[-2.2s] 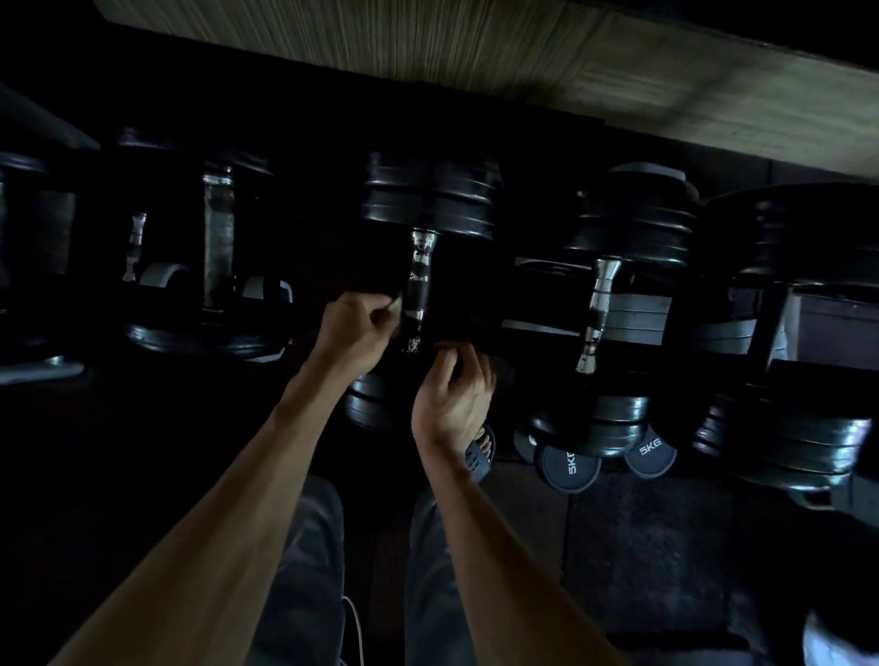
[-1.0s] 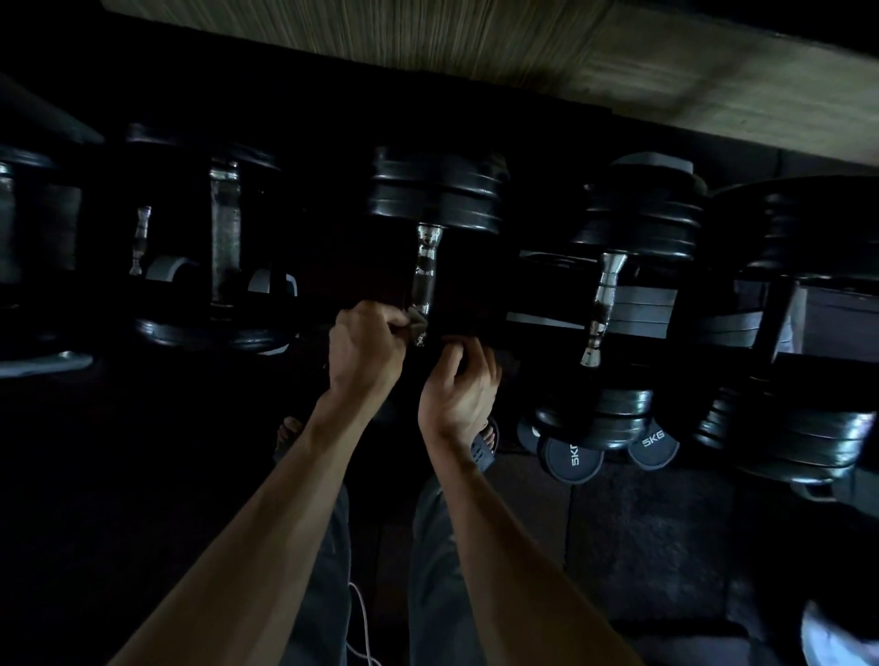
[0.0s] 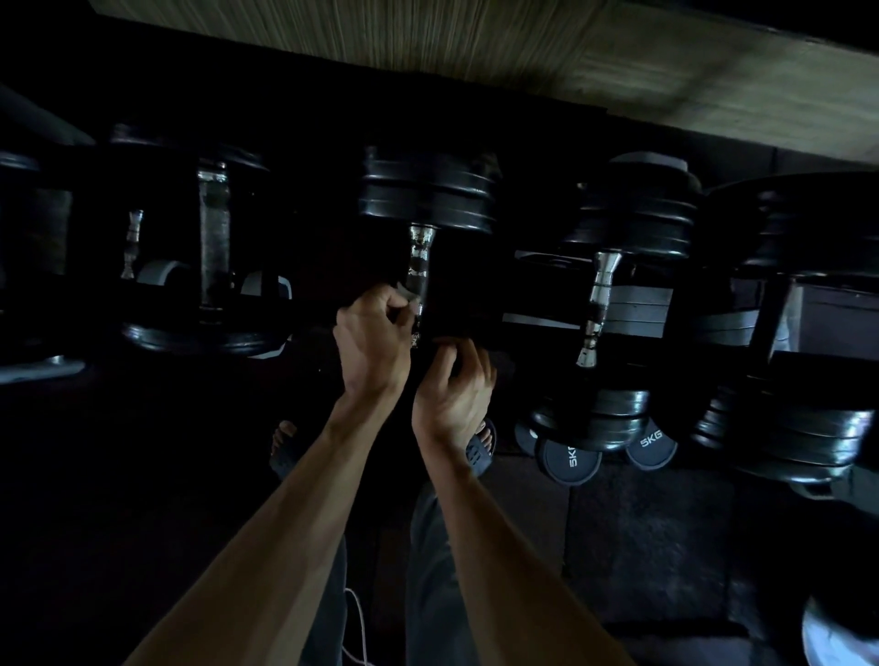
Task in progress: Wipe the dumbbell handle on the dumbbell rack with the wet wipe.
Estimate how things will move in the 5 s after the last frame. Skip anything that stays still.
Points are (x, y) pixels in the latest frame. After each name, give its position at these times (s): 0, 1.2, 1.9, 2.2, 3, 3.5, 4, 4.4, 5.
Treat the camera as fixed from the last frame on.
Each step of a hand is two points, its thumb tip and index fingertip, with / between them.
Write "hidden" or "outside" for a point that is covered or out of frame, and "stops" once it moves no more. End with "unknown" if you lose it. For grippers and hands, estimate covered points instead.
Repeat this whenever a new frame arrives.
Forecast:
small white wet wipe: (407, 295) (421, 331) (591, 396) (658, 362) (594, 340) (612, 331) (617, 299) (619, 279) (622, 275)
left hand: (413, 301)/(409, 309) (428, 349)/(421, 345) (541, 404)/(549, 392) (585, 373)/(580, 357) (571, 348)/(571, 343) (574, 351)/(569, 346) (575, 351)/(575, 352) (572, 350)/(576, 354) (572, 350)/(574, 359)
right hand: (453, 348)/(432, 347) (434, 355)/(450, 301) (600, 402)/(589, 383) (668, 364)/(651, 355) (603, 348)/(592, 344) (614, 331)/(604, 356) (619, 305)/(611, 322) (623, 279)/(610, 305) (622, 279)/(619, 299)

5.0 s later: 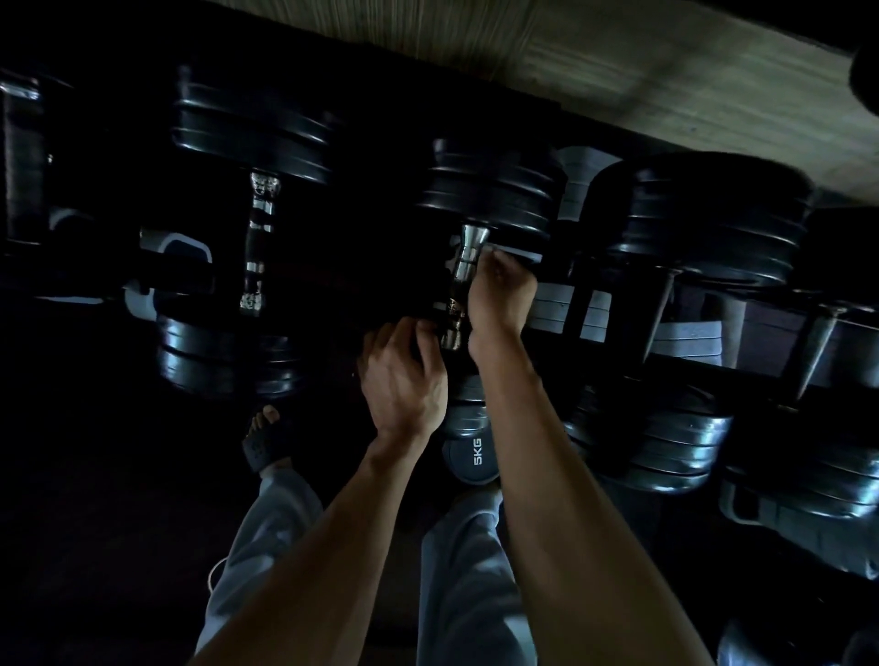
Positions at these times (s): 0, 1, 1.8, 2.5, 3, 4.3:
small white wet wipe: (486, 251) (492, 245) (479, 320) (455, 234) (437, 248) (467, 256)
left hand: (416, 325)/(432, 339) (419, 329)/(437, 339) (445, 328)/(437, 305) (453, 239)/(458, 258) (433, 244)/(446, 267) (476, 268)/(469, 271)
right hand: (492, 258)/(476, 275) (501, 245)/(474, 256) (495, 307)/(488, 304) (489, 335)/(468, 331) (490, 340)/(471, 342) (485, 345)/(468, 352)

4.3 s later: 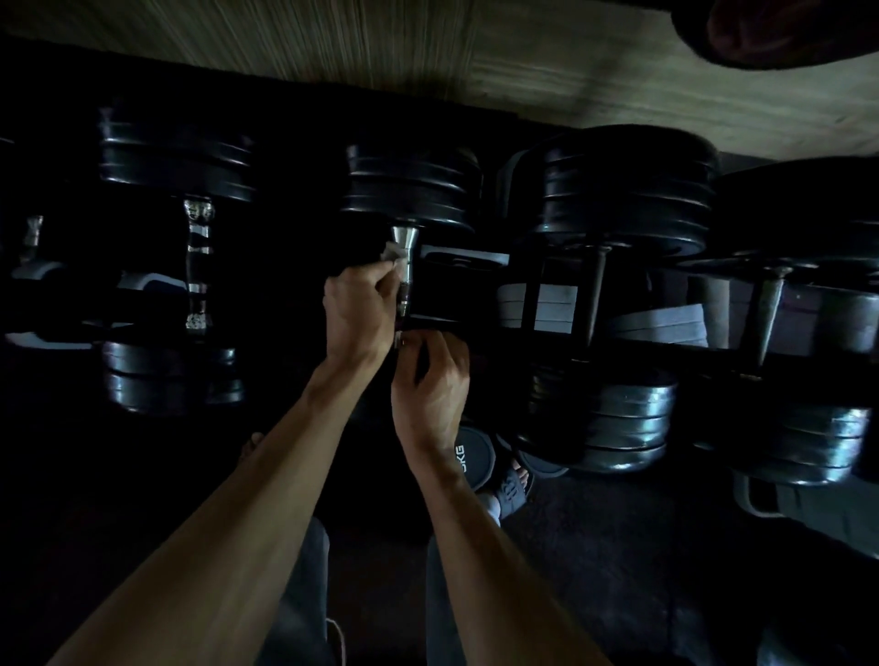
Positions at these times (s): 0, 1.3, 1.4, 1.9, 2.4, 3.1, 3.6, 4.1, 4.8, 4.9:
small white wet wipe: (394, 255) (380, 296) (384, 296) (384, 315) (389, 326) (384, 309) (379, 305) (389, 266) (389, 252) (390, 257)
left hand: (402, 266)/(401, 270) (384, 292)/(388, 296) (389, 290)/(391, 308) (388, 314)/(386, 323) (380, 337)/(385, 333) (391, 312)/(380, 309) (381, 303)/(374, 300) (390, 265)/(380, 272) (394, 257)/(384, 263) (393, 256)/(382, 265)
right hand: (418, 339)/(407, 349) (439, 351)/(433, 344) stops

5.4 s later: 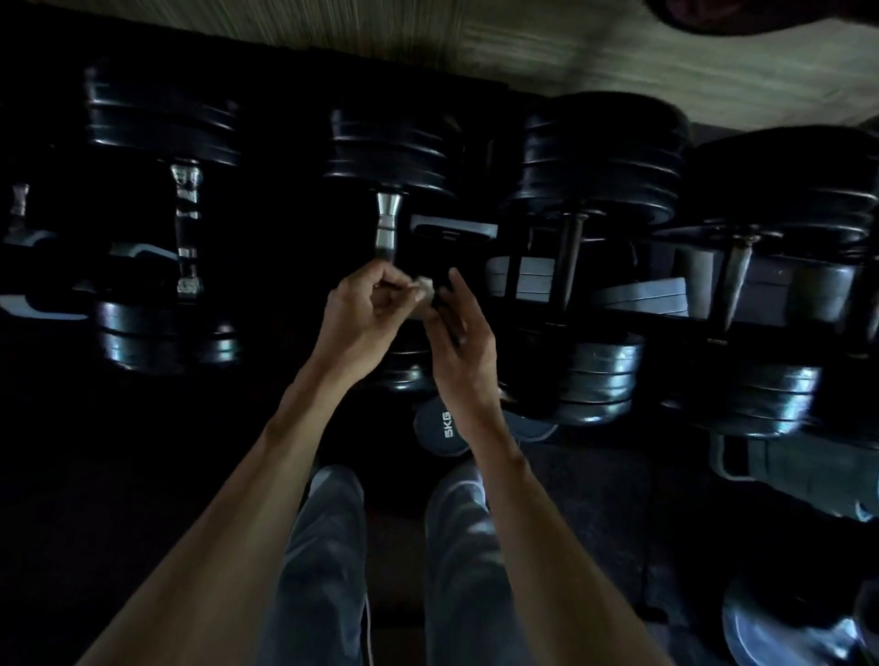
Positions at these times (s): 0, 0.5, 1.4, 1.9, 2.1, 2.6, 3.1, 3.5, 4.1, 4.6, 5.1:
small white wet wipe: (422, 291) (536, 329) (578, 292) (571, 300) (571, 295) (576, 302) (571, 295) (565, 301) (567, 294) (566, 291) (579, 284)
left hand: (421, 287)/(412, 289) (530, 315)/(521, 316) (548, 304)/(546, 305) (548, 309)/(550, 313) (547, 309)/(551, 314) (545, 311)/(553, 319) stops
right hand: (432, 313)/(453, 278) (540, 329)/(545, 298) (576, 299)/(577, 312) (566, 306)/(570, 307) (563, 305)/(570, 308) (575, 302)/(569, 300) (576, 294)/(565, 298) (558, 300)/(568, 295) (568, 296)/(561, 296) (562, 291)/(562, 287) (583, 257)/(580, 273)

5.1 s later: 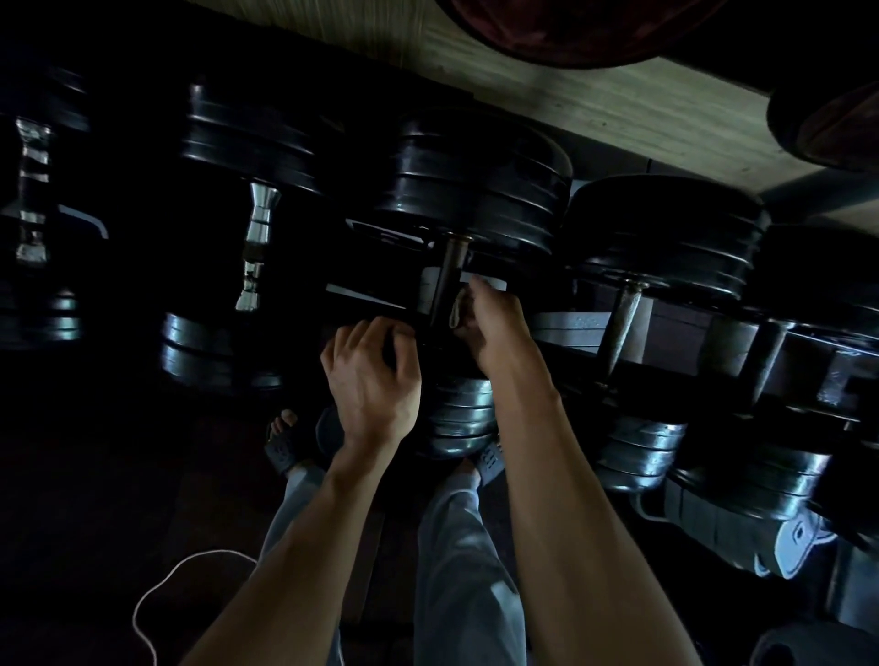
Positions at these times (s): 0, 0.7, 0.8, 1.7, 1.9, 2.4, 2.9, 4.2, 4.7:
small white wet wipe: (457, 308) (456, 307) (454, 307) (461, 291) (460, 290) (464, 286) (468, 279) (467, 272) (466, 284)
right hand: (467, 280)/(456, 297) (464, 312)/(443, 305) (453, 309)/(440, 293) (456, 289)/(450, 295) (463, 293)/(456, 285) (464, 287)/(453, 290) stops

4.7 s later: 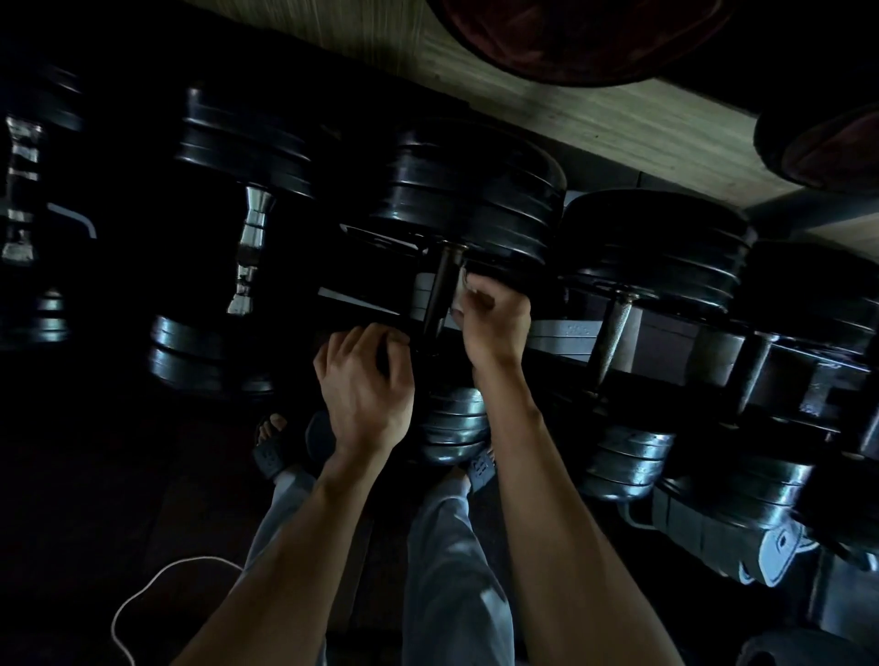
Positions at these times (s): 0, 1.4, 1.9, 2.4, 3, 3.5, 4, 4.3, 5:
small white wet wipe: (460, 291) (453, 334) (428, 256) (430, 263) (440, 252) (440, 271) (424, 295) (425, 311) (417, 306)
left hand: (390, 341)/(410, 348) (450, 341)/(446, 315) (426, 263)/(429, 249) (434, 269)/(448, 264) (438, 248)/(441, 262) (435, 282)/(440, 276) (426, 297)/(421, 297) (426, 304)/(431, 304) (424, 304)/(422, 321)
right hand: (462, 289)/(455, 290) (478, 334)/(465, 321) (481, 351)/(465, 333) (473, 358)/(456, 347) stops

